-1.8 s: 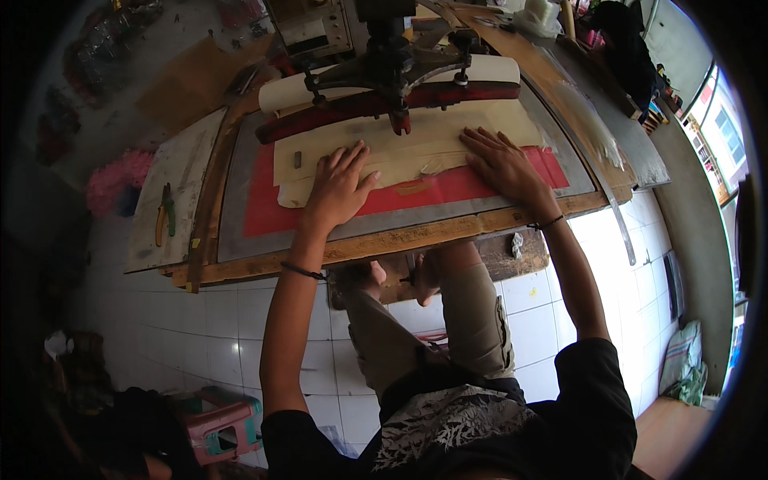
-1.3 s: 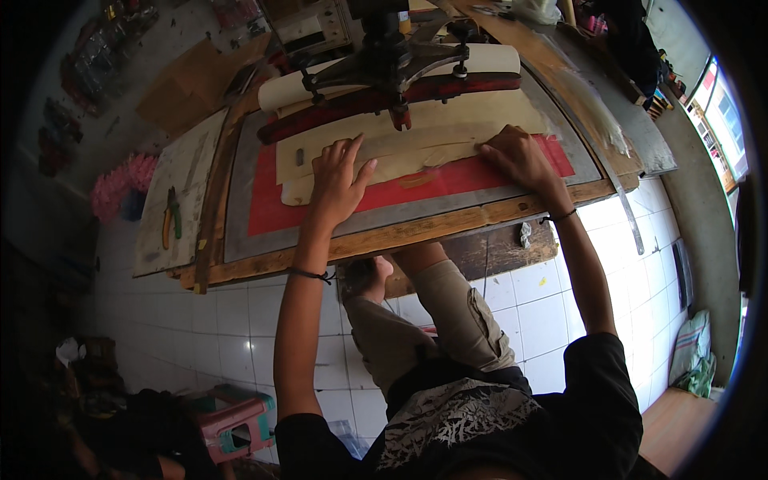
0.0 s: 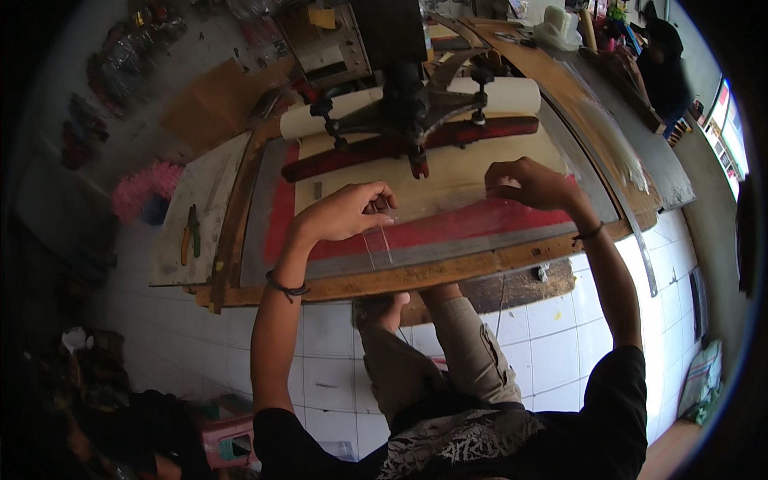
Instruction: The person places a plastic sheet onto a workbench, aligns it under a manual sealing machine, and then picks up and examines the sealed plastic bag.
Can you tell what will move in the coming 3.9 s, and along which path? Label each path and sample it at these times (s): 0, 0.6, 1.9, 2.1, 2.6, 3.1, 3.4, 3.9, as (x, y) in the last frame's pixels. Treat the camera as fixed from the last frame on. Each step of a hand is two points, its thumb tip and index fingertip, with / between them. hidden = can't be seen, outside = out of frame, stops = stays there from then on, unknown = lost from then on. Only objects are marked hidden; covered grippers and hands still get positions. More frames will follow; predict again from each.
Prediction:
clear plastic bag: (442, 220) (402, 112) (425, 83) (424, 86) (424, 89) (423, 84) (421, 90) (418, 91)
left hand: (390, 219)/(388, 204) (315, 106)/(300, 112) (336, 62)/(317, 82) (340, 64)/(323, 85) (350, 76)/(343, 87) (337, 70)/(326, 90) (336, 68)/(336, 86) (331, 66)/(322, 81)
right hand: (495, 191)/(490, 185) (503, 65)/(502, 65) (498, 51)/(492, 55) (499, 51)/(492, 52) (503, 55)/(499, 57) (518, 48)/(517, 51) (518, 54)/(516, 57) (518, 67)/(517, 67)

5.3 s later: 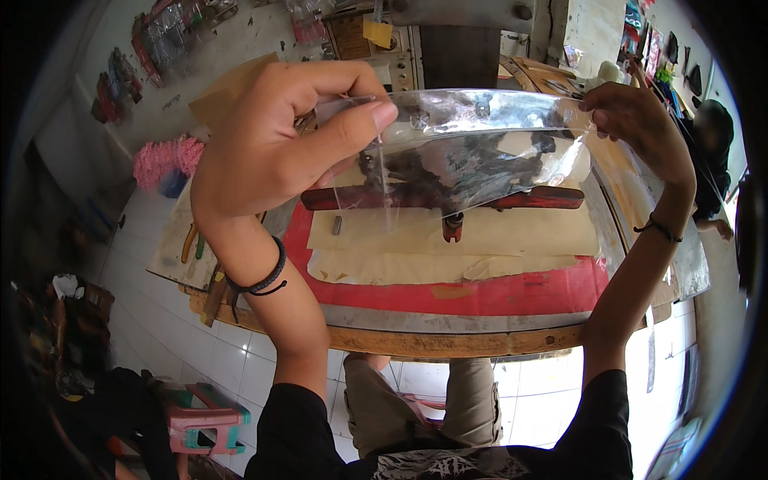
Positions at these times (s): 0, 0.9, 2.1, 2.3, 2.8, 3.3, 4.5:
clear plastic bag: (468, 146) (472, 170) (448, 164) (448, 159) (454, 157) (441, 151) (470, 157)
left hand: (389, 113)/(373, 135) (386, 159)/(397, 156) (339, 158)/(343, 153) (332, 154)/(341, 151) (331, 158)/(336, 156) (343, 143)/(346, 143) (377, 139)/(369, 142)
right hand: (594, 116)/(586, 107) (594, 126)/(585, 117) (563, 126)/(555, 124) (566, 122)/(558, 119) (565, 118)/(560, 112) (561, 121)/(561, 105) (575, 128)/(569, 121)

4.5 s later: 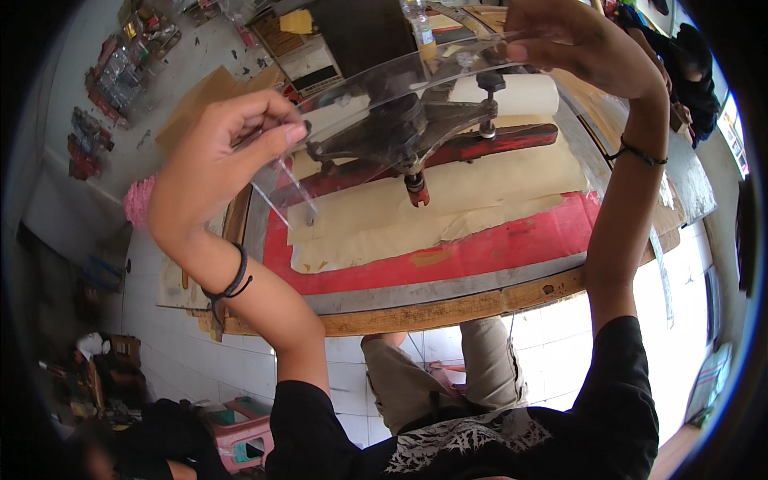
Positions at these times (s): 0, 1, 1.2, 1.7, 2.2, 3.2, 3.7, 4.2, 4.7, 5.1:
clear plastic bag: (394, 118) (483, 214) (488, 208) (498, 188) (501, 193) (501, 200) stops
left hand: (297, 129)/(294, 134) (379, 200)/(381, 195) (388, 181)/(384, 167) (392, 164)/(374, 150) (398, 161)/(380, 154) (401, 172)/(386, 157) (401, 158)/(386, 156) (396, 168)/(398, 169) (392, 171)/(386, 172) (387, 170)/(382, 173)
right hand: (506, 54)/(503, 49) (580, 236)/(581, 234) (582, 232)/(580, 229) (590, 221)/(587, 220) (592, 222)/(589, 219) (597, 234)/(595, 233) (597, 232)/(596, 232) (594, 235)/(595, 234) (592, 239)/(592, 238) (590, 239)/(590, 240)

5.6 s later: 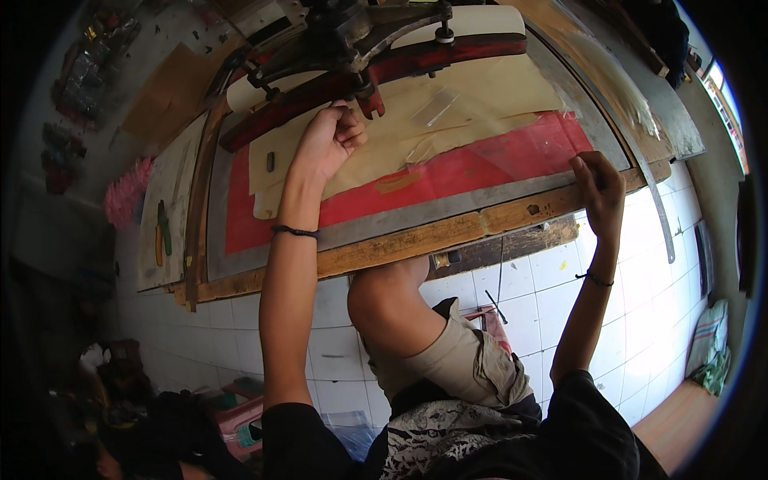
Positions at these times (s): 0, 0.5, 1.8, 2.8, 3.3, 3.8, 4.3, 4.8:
clear plastic bag: (468, 130) (466, 135) (403, 134) (412, 132) (400, 130) stops
left hand: (352, 119)/(341, 113) (380, 148)/(394, 127) (352, 150)/(335, 118) outside unknown
right hand: (574, 159)/(573, 161) (566, 150)/(562, 154) (480, 106)/(474, 90) (481, 113)/(473, 93) (480, 108)/(471, 98) (479, 109)/(470, 102) (483, 109)/(471, 96) (485, 105)/(476, 97)

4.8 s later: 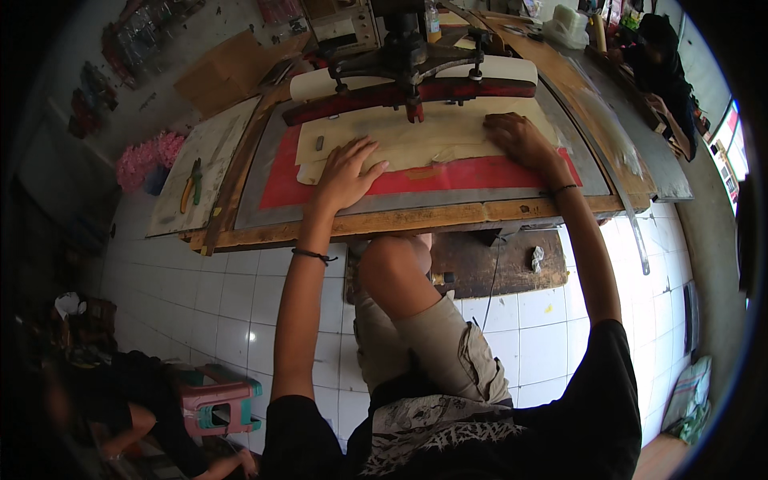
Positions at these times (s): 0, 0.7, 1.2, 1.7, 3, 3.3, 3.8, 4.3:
right hand: (496, 136)/(490, 129) (498, 141)/(497, 131) (501, 145)/(497, 132) (502, 142)/(499, 130) (500, 143)/(499, 139) (502, 143)/(501, 143) (506, 142)/(502, 131) (506, 143)/(502, 130)

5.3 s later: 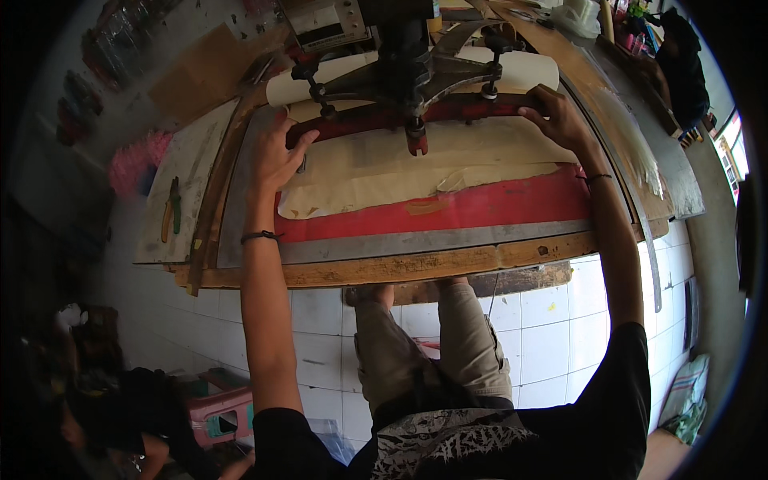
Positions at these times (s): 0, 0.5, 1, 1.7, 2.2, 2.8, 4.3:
left hand: (317, 133)/(296, 121) (317, 130)/(298, 118) (278, 141)/(266, 128) (426, 348)/(425, 338) (424, 350)/(423, 340) (423, 349)/(421, 340) (428, 345)/(424, 338)
right hand: (521, 111)/(530, 100) (523, 108)/(534, 102) (578, 133)/(578, 122) (437, 332)/(436, 332) (434, 341)/(434, 339) (460, 379)/(460, 372) (463, 371)/(469, 368)

